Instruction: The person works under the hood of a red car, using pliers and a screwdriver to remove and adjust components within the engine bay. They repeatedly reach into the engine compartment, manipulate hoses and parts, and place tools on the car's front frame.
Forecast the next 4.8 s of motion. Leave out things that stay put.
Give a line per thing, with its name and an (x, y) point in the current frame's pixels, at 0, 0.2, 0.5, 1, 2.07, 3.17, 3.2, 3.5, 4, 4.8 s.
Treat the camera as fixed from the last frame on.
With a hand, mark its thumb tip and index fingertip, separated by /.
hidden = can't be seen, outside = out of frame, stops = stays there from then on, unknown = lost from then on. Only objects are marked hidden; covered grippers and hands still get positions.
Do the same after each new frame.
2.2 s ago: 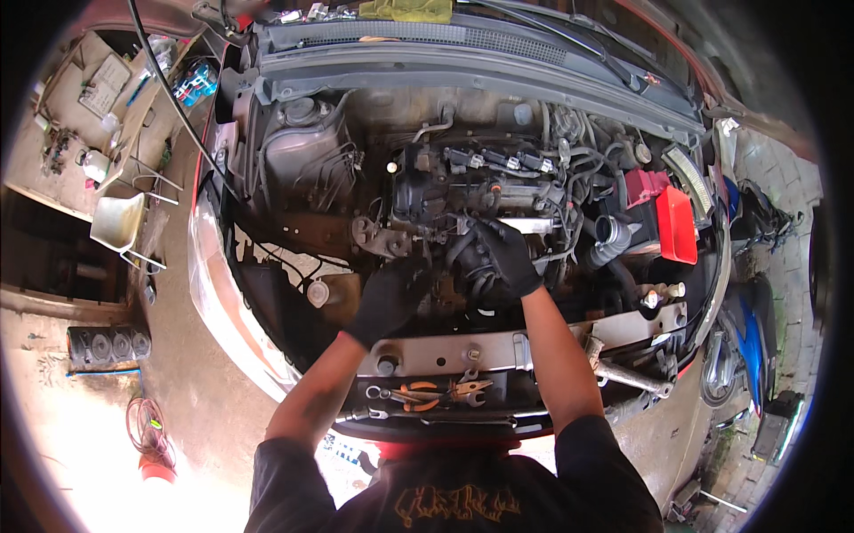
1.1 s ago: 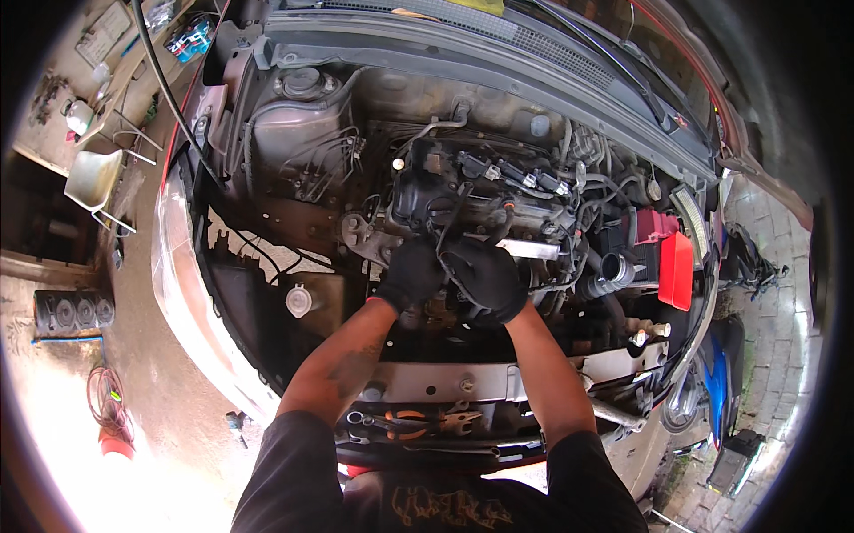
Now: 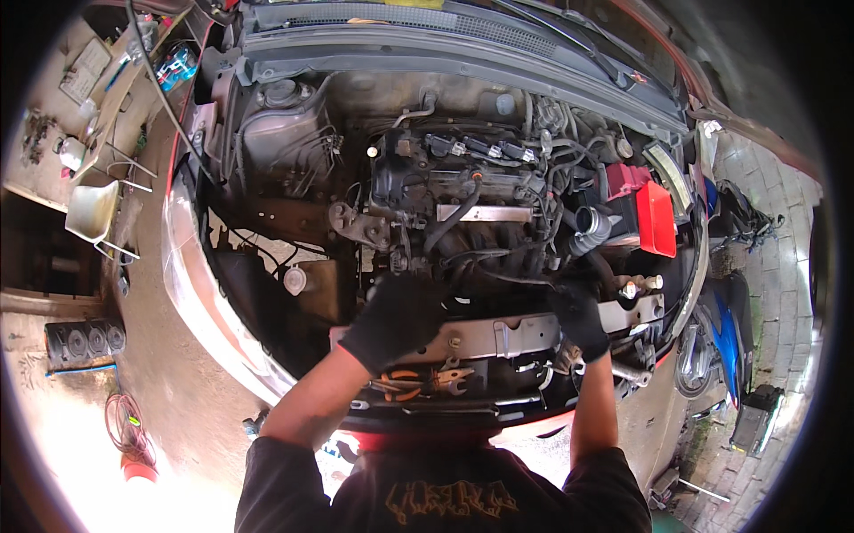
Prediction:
black wiring harness cable: (504, 276) (498, 270) (498, 270) (498, 270) (458, 254) (485, 281) (486, 282) (488, 287) (494, 297) (494, 297)
left hand: (449, 320)/(436, 304) (545, 427)/(529, 408) outside/(582, 525) (578, 517)/(600, 508) (318, 392)/(295, 382) (316, 391)/(299, 382) (317, 390)/(299, 381) (317, 389)/(299, 379) (308, 384)/(294, 376) (308, 372)/(295, 366)
right hand: (554, 295)/(554, 285) (536, 293)/(539, 279) (533, 309)/(541, 279) (519, 313)/(531, 280) (471, 260)/(481, 247) (500, 279)/(498, 269) (498, 278)/(496, 265) (488, 273)/(486, 260) (496, 416)/(489, 401) (566, 418)/(566, 415)

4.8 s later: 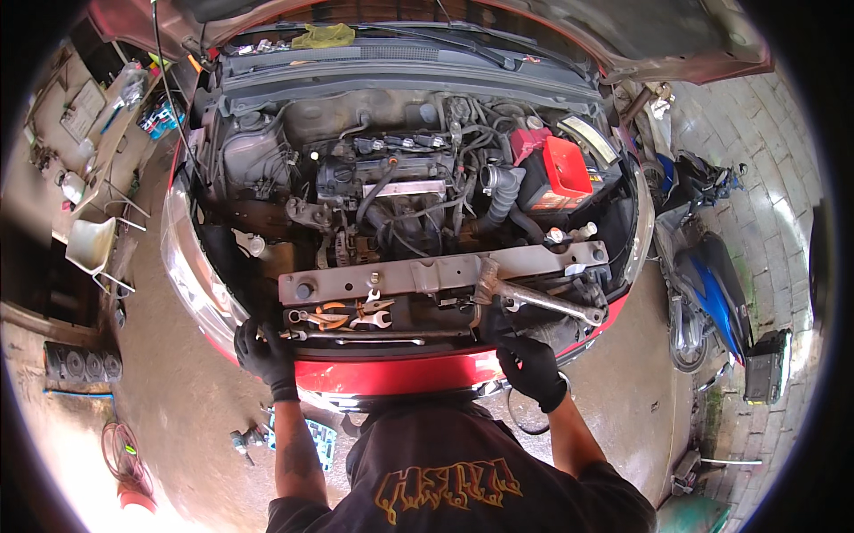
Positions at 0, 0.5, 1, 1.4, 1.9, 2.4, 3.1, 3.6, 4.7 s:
curved black rubber hose: (375, 191) (375, 191) (375, 191) (375, 191) (375, 191) (370, 210) (374, 207) (358, 213) (378, 227)
left hand: (265, 326)/(255, 321) (266, 327)/(255, 321) (267, 327)/(256, 322) (267, 327)/(255, 322) (316, 256)/(311, 243) (407, 180)/(393, 173) (398, 189)/(390, 198) (362, 214)/(362, 212) (391, 261)/(392, 244)
right hand: (502, 352)/(502, 350) (501, 344)/(500, 331) (526, 310)/(544, 282) (525, 312)/(544, 281) (531, 315)/(549, 287) (536, 321)/(548, 299) stops

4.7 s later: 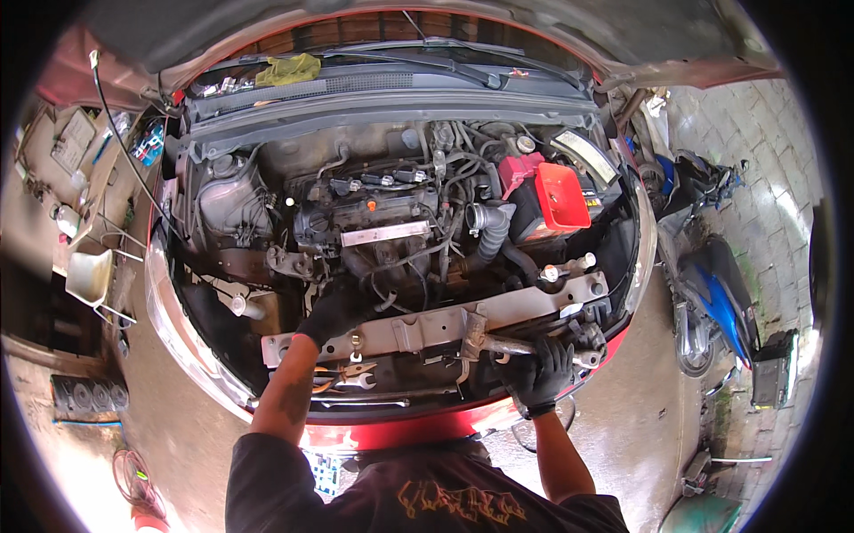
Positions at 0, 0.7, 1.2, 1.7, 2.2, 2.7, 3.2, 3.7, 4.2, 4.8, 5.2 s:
green-handled screwdriver: hidden hidden hidden hidden hidden hidden (286, 432) (286, 432) (286, 432) (272, 441) (259, 450)
curved black rubber hose: (358, 273) (380, 295) (372, 254) (362, 232) (349, 241) stops
left hand: (374, 310)/(373, 291) (367, 284)/(362, 275) (362, 271)/(355, 257) (368, 244)/(356, 229) (424, 236)/(417, 222) (245, 480)/(245, 474) outside (356, 527)/(364, 527) (292, 439)/(296, 441) (284, 427)/(284, 432) (269, 458)/(263, 460)
right hand: (526, 361)/(538, 338) (531, 325)/(533, 305) (415, 220)/(414, 196) (444, 301)/(438, 288) (441, 275)/(435, 255) (516, 476)/(517, 463) (516, 490)/(512, 473) outside/(291, 519) (257, 321)/(251, 296) (243, 324)/(234, 301) (243, 378)/(225, 355)

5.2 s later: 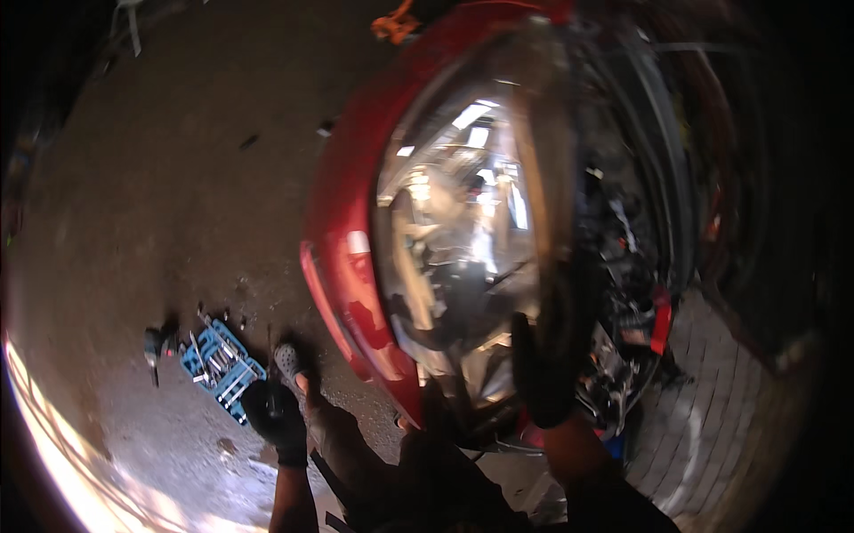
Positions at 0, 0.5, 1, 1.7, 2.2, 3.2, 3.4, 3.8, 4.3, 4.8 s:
green-handled screwdriver: (271, 373) (619, 391) hidden hidden hidden hidden hidden hidden hidden hidden
left hand: (278, 390)/(266, 389) (582, 454)/(611, 431) (637, 340)/(656, 313) (607, 317)/(622, 298) (602, 320)/(619, 299) (611, 317)/(627, 299) (607, 319)/(621, 300) (607, 316)/(623, 296) (612, 328)/(622, 303) (618, 321)/(627, 298)
right hand: (521, 320)/(553, 279) (592, 410)/(585, 395) (628, 316)/(626, 313) (619, 302)/(615, 301) (610, 294)/(609, 296) (604, 291)/(602, 294) (605, 291)/(604, 294) (618, 292)/(612, 292) (614, 309)/(611, 311) (623, 312)/(621, 310)

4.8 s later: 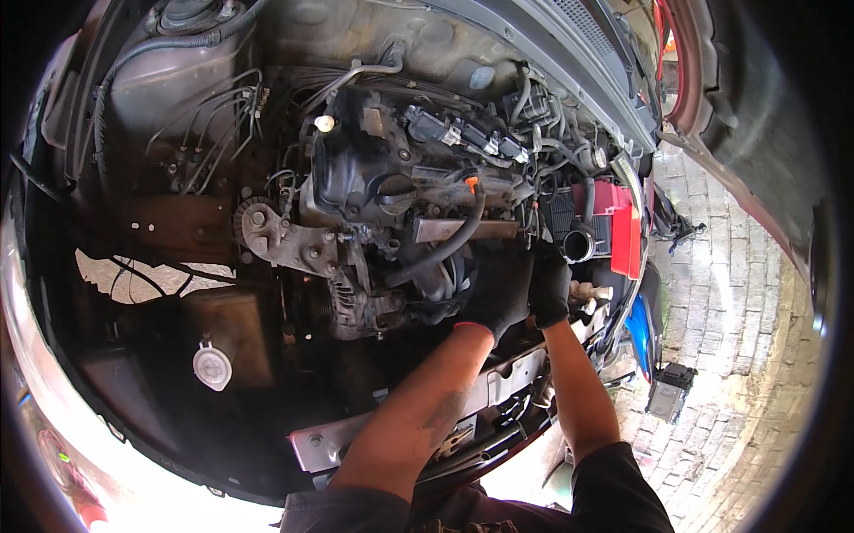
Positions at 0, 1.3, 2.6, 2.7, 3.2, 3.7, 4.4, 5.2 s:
green-handled screwdriver: hidden (569, 330) (566, 359) (567, 350) (598, 199) (560, 165) (535, 155) (533, 156)
left hand: (519, 287)/(526, 244) (499, 299)/(502, 257) (524, 177)/(523, 164) (529, 178)/(523, 164) (566, 179)/(563, 176) (556, 181)/(556, 173) (546, 181)/(541, 164) (539, 183)/(532, 169)
right hand: (535, 254)/(532, 249) (574, 342)/(580, 317) (558, 361)/(561, 335) (566, 359)/(569, 333) (606, 207)/(604, 187) (561, 133)/(559, 131) (552, 114)/(550, 114) (546, 118)/(537, 118)

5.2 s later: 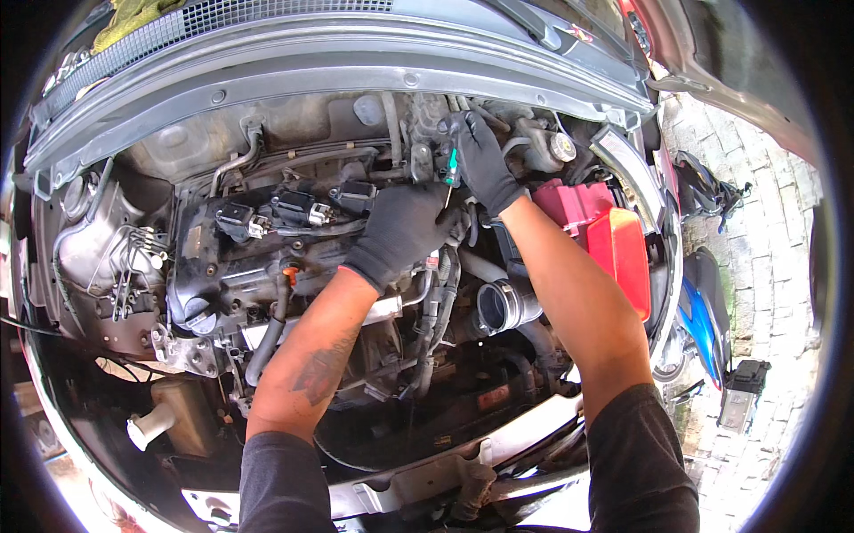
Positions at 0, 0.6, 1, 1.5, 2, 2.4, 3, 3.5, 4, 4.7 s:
left hand: (455, 216)/(446, 199) (442, 194)/(422, 181) (447, 201)/(433, 173) (447, 208)/(438, 183) (446, 211)/(438, 192) (447, 212)/(435, 192) stops
right hand: (449, 122)/(443, 126) (429, 135)/(442, 129) (432, 130)/(441, 126) (428, 134)/(436, 128) (426, 139)/(429, 133) (432, 159)/(438, 146) (445, 157)/(454, 149) (425, 149)/(433, 141) (415, 141)/(432, 131) (420, 139)/(418, 138)

